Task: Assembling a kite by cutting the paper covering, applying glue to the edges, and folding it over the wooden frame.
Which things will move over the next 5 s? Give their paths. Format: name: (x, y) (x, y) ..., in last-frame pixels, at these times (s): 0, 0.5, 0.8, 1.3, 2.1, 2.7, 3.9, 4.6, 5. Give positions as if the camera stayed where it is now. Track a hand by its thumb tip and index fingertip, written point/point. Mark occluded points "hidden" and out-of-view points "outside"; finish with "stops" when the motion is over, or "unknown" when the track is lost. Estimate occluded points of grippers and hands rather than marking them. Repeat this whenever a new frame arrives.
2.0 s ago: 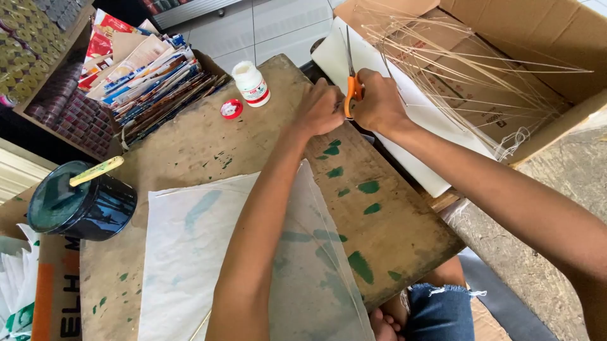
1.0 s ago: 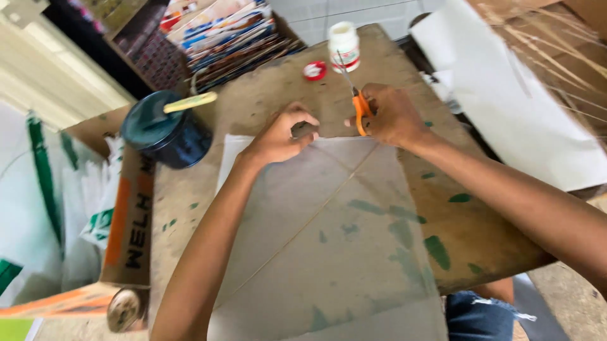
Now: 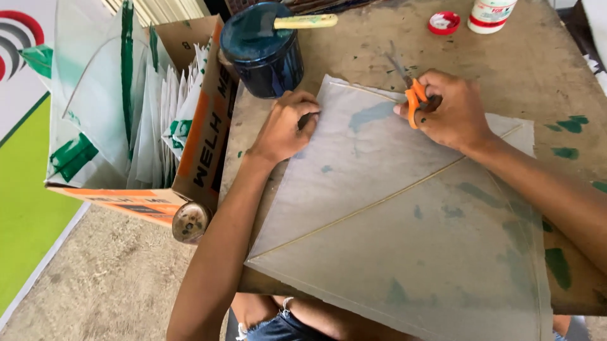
left hand: (315, 116)/(321, 113) (314, 119)/(320, 117) (315, 121)/(321, 117) (316, 123)/(328, 118) (347, 152)/(352, 115) (347, 152)/(353, 115) (349, 151)/(352, 115) (350, 157)/(352, 113) (351, 157)/(352, 112)

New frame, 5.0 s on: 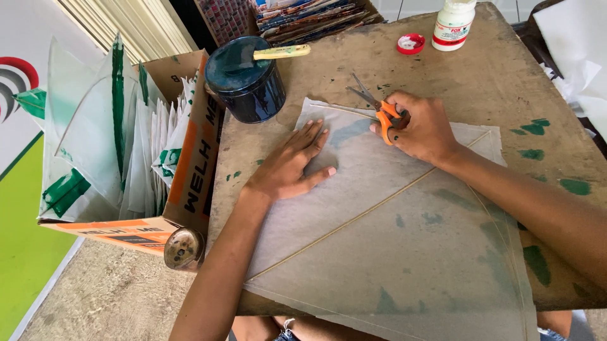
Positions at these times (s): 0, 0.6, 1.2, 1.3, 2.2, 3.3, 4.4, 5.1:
orange-handled scissors: (379, 108) (380, 108) (401, 91) (406, 91) (422, 105) (464, 65) (503, 63) (541, 96)
translucent paper kite with bamboo frame: (392, 213) (392, 213) (389, 214) (388, 215) (387, 216) (368, 217) (368, 218) (366, 210)
left hand: (332, 172)/(330, 130) (328, 168)/(330, 130) (300, 132)/(295, 131) (299, 133)/(294, 134) (299, 128)/(294, 126) (419, 103)/(412, 103) (459, 103)/(455, 104) (476, 94)/(470, 101)
right hand: (383, 129)/(385, 110) (388, 127)/(384, 108) (409, 112)/(402, 97) (417, 116)/(410, 98) (428, 130)/(420, 107) (458, 94)/(454, 77) (483, 97)/(492, 84) (559, 121)/(555, 120)

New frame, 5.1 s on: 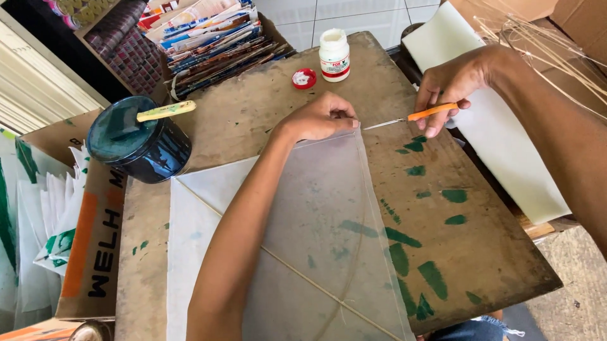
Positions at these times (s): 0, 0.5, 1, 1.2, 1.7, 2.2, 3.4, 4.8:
orange-handled scissors: (412, 117) (389, 117) (381, 117) (375, 117) (376, 117) (375, 115) (371, 116) (366, 117)
right hand: (429, 138)/(428, 136) (406, 136)/(406, 133) (396, 135)/(401, 133) (391, 135)/(400, 131) (392, 135)/(401, 130) (393, 133)/(397, 131) (387, 132)/(393, 131) (383, 133)/(389, 132)

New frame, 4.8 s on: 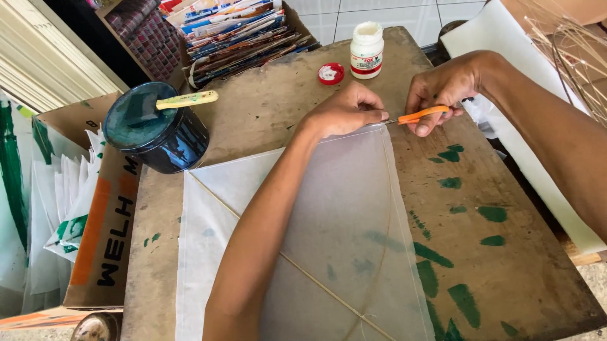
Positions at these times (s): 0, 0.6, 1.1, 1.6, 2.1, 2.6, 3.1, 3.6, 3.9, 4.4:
orange-handled scissors: (401, 119) (397, 121) (394, 121) (393, 121) (394, 122) (393, 121) (391, 123) (389, 122) (389, 122) (384, 122)
left hand: (388, 115)/(382, 126) (389, 115)/(384, 125) (389, 115)/(384, 125) (388, 115)/(385, 124) (363, 123)/(361, 130) (367, 121)/(363, 130) stops
right hand: (419, 139)/(425, 137) (415, 141)/(419, 139) (412, 140)/(414, 139) (408, 141)/(414, 140) (410, 143)/(413, 140) (409, 144)/(411, 141) (407, 145)/(411, 140) (402, 143)/(410, 137) (404, 144)/(413, 138) (399, 142)/(404, 141)

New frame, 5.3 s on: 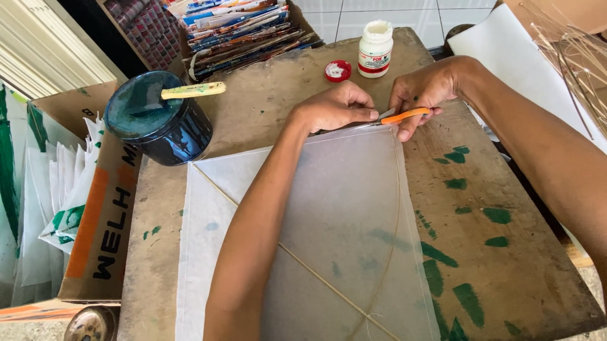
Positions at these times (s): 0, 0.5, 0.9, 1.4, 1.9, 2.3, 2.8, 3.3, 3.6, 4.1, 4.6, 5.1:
orange-handled scissors: (384, 121) (380, 122) (378, 122) (375, 123) (375, 123) (376, 121) (396, 114) (403, 108) (400, 108) (388, 91) (455, 75) (493, 99)
thin white paper strip: (386, 114) (386, 113) (386, 113) (379, 111) (373, 110) (353, 120) (352, 125) (356, 119) (355, 119) (361, 115) (428, 115) (509, 116)
left hand: (380, 115)/(371, 125) (379, 115)/(371, 125) (378, 114)/(368, 124) (383, 114)/(382, 118) (368, 113)/(369, 117) (336, 124)/(346, 127) (344, 135)/(343, 135) (345, 139)/(345, 138) (350, 130)/(349, 129) (350, 121)/(354, 125) (467, 110)/(474, 111) (510, 96)/(515, 107)
right hand: (401, 143)/(408, 136) (397, 143)/(405, 136) (394, 143)/(406, 132) (390, 147)/(406, 126) (390, 148)/(400, 131) (391, 145)/(393, 136) (413, 139)/(405, 136) (414, 136)/(410, 132) (411, 140)/(406, 128) (396, 120)/(395, 103) (484, 108)/(474, 104) (523, 131)/(537, 141)

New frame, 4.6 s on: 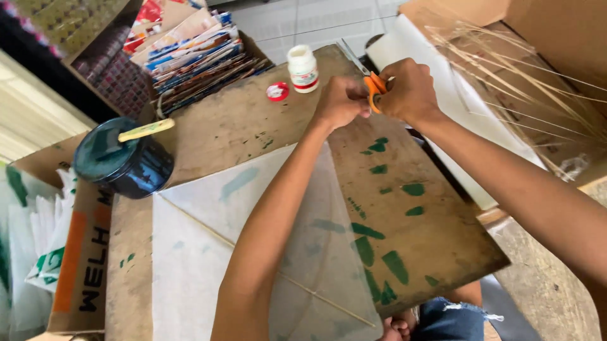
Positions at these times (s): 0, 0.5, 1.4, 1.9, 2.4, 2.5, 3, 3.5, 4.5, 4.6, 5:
orange-handled scissors: (368, 78) (401, 91) (346, 82) stops
translucent paper kite with bamboo frame: (261, 258) (261, 258) (261, 258) (261, 258) (261, 258) (261, 258) (264, 255) (271, 243) (293, 233) (294, 231) (275, 237)
thin white paper strip: (342, 114) (401, 104) (374, 109) (369, 107) (367, 109) (369, 112) (356, 123) hidden hidden hidden hidden
left hand: (371, 105)/(375, 105) (397, 88)/(404, 96) (347, 74)/(338, 88) (334, 83)/(340, 79) (313, 124)/(317, 121) (313, 129)/(316, 124) (323, 134)/(323, 132) (320, 122)/(320, 110) (245, 118)/(249, 112) (249, 119)/(249, 111) (327, 156)/(330, 147)
right hand: (384, 101)/(377, 99) (417, 114)/(424, 121) (375, 98)/(377, 97) (391, 90)/(379, 103) (372, 92)/(387, 96) (374, 95)/(386, 95) (363, 103)/(359, 106) (324, 127)/(329, 122) (316, 121)/(319, 118) (319, 119)/(321, 117) (347, 116)/(344, 113)

